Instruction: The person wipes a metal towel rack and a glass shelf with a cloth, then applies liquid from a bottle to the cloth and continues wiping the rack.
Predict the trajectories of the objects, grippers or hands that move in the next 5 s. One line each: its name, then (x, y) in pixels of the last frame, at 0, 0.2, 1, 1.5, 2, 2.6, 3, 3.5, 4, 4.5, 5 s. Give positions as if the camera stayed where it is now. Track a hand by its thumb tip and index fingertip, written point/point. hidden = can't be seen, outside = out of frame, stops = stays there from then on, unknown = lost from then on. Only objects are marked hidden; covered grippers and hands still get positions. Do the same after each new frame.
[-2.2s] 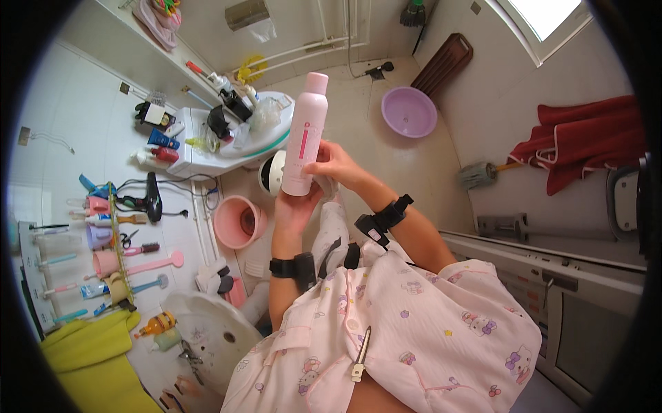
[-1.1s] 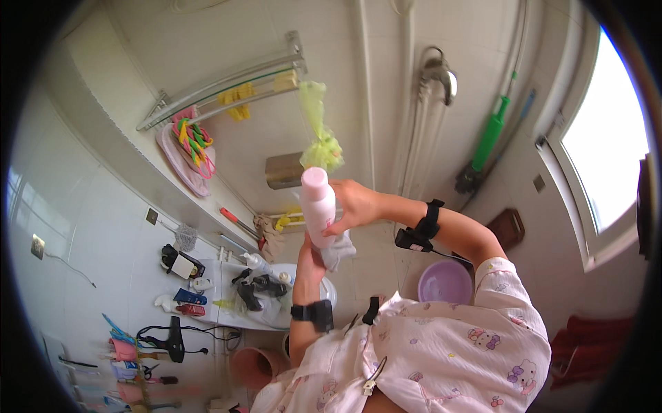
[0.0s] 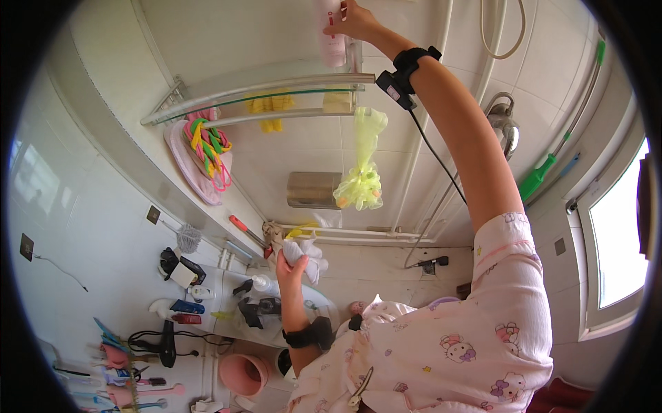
pink spray can: (332, 31) (332, 32) (325, 57) stops
light grey cloth: (307, 258) (312, 253) (318, 280) (307, 323) (326, 383) (331, 388) (291, 344) (278, 308) (264, 311) (262, 319) (261, 320)
white pump bottle with blue label: hidden hidden hidden hidden (302, 304) (301, 304) (290, 293) (259, 268) (265, 280) (269, 291) (282, 301)
left hand: (303, 256)/(295, 246) (300, 253)/(297, 238) (292, 285)/(304, 271) (315, 331)/(300, 322) (332, 381)/(324, 380) (332, 383)/(330, 378) (305, 338)/(291, 333) (268, 280)/(266, 275) (239, 280)/(248, 268) (270, 318)/(269, 313) (271, 319)/(270, 316)
right hand: (322, 30)/(339, 10) (323, 23)/(345, 5) (314, 272)/(311, 266) (286, 294)/(282, 295) (313, 310)/(302, 291) (300, 309)/(292, 298) (285, 288)/(277, 285) (263, 296)/(255, 268) (279, 294)/(260, 266) (288, 303)/(265, 283) (303, 316)/(276, 313)

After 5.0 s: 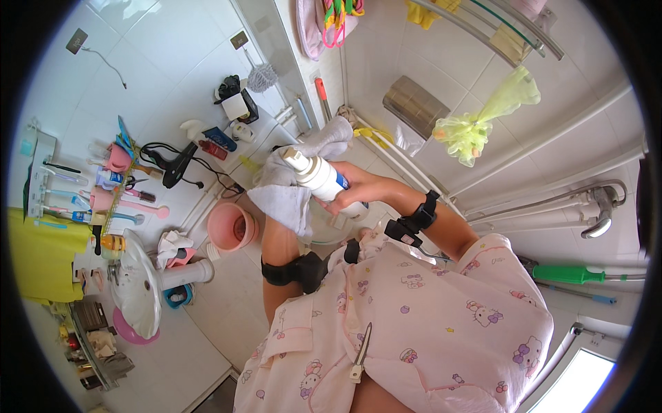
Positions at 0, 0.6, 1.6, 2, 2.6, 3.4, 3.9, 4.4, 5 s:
light grey cloth: (287, 188) (285, 184) (270, 191) (276, 186) (272, 186) (286, 173) (273, 176) (264, 186) (277, 190)
white pump bottle with blue label: (325, 183) (322, 191) (315, 159) (303, 160) (301, 168) (320, 202) (327, 204) (322, 180) (313, 174)
left hand: (297, 194)/(299, 189) (288, 174)/(294, 166) (284, 173)/(281, 152) (266, 174)/(277, 154) (262, 180)/(266, 161) (260, 180)/(280, 167) (284, 180)/(285, 170) (297, 170)/(298, 155) (291, 164)/(292, 146)
right hand: (334, 211)/(310, 191) (341, 214)/(308, 205) (314, 189)/(316, 142) (313, 179)/(317, 144) (313, 181)/(308, 151) (340, 216)/(303, 195) (351, 213)/(309, 207) (332, 197)/(312, 168) (318, 196)/(317, 153)

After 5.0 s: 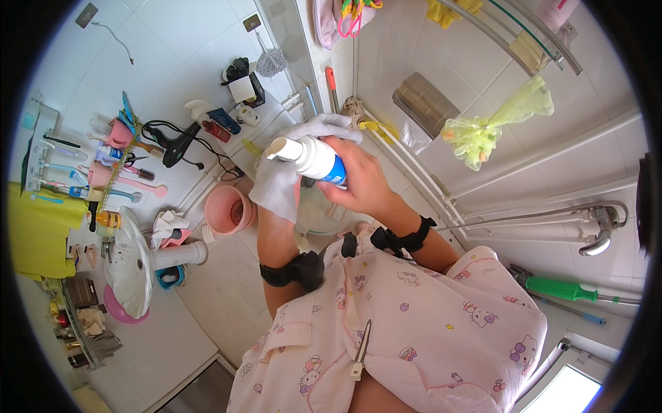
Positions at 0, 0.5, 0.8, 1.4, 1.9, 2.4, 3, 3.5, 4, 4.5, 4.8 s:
white pump bottle with blue label: (318, 162) (311, 169) (309, 170) (317, 172) (318, 174) (323, 192) (324, 192) (330, 178) (336, 181) (333, 179) (330, 179)
left hand: (296, 150)/(298, 132) (258, 174)/(276, 150) (271, 168)/(280, 145) (282, 171)/(289, 140) (286, 172)/(289, 141) (294, 171)/(301, 146) (310, 182)/(319, 161) (313, 178)/(316, 163) (306, 162)/(308, 156) (314, 165)/(307, 155) (310, 168)/(311, 151)
right hand: (321, 185)/(324, 141) (320, 201)/(314, 155) (312, 202)/(322, 148) (323, 192)/(315, 160) (323, 205)/(320, 166) (341, 194)/(306, 193) (338, 209)/(311, 185) (335, 201)/(320, 170) stops

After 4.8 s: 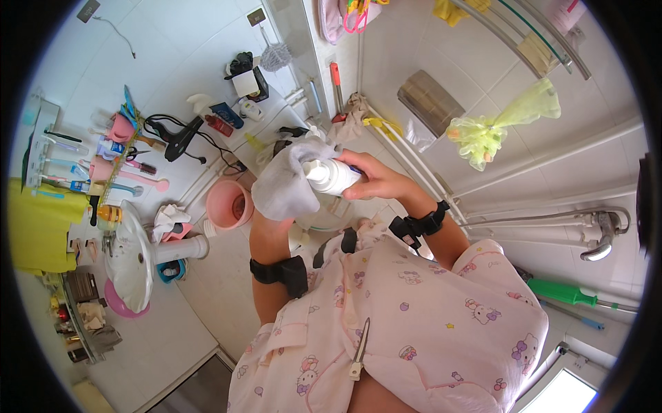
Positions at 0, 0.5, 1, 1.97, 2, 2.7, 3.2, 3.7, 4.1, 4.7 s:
light grey cloth: (287, 181) (289, 181) (283, 173) (259, 175) (259, 175) (267, 175) (268, 168) (272, 177) (273, 170) (265, 172)
white pump bottle with blue label: (334, 177) (333, 180) (333, 174) (315, 162) (313, 162) (318, 161) (315, 139) (305, 142) (304, 138) (306, 148)
left hand: (314, 165)/(315, 148) (319, 167)/(327, 153) (301, 159)/(300, 152) (291, 168)/(288, 149) (295, 166)/(293, 144) (279, 167)/(290, 145) (292, 151)/(295, 132) (277, 156)/(277, 141) (270, 154)/(277, 135) (279, 158)/(271, 137)
right hand: (343, 198)/(325, 169) (338, 202)/(321, 169) (333, 197)/(322, 166) (313, 189)/(310, 142) (313, 187)/(310, 141) (323, 172)/(317, 137) (302, 164)/(314, 117) (305, 157)/(311, 115) (311, 154)/(310, 113) (304, 170)/(299, 126)

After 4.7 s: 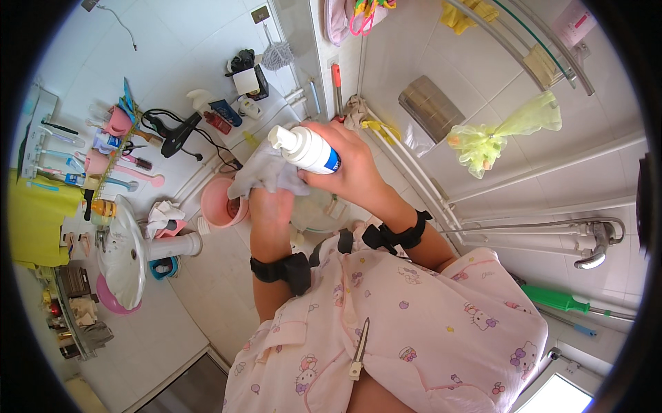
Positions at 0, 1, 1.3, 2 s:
white pump bottle with blue label: (310, 151) (322, 177) (314, 158) (314, 153)
left hand: (282, 159)/(275, 137) (277, 162)/(297, 148) (269, 153)/(285, 136) (275, 156)/(286, 138)
right hand: (307, 173)/(304, 128) (330, 185)/(297, 170) (312, 188)/(318, 141) (318, 175)/(316, 136)

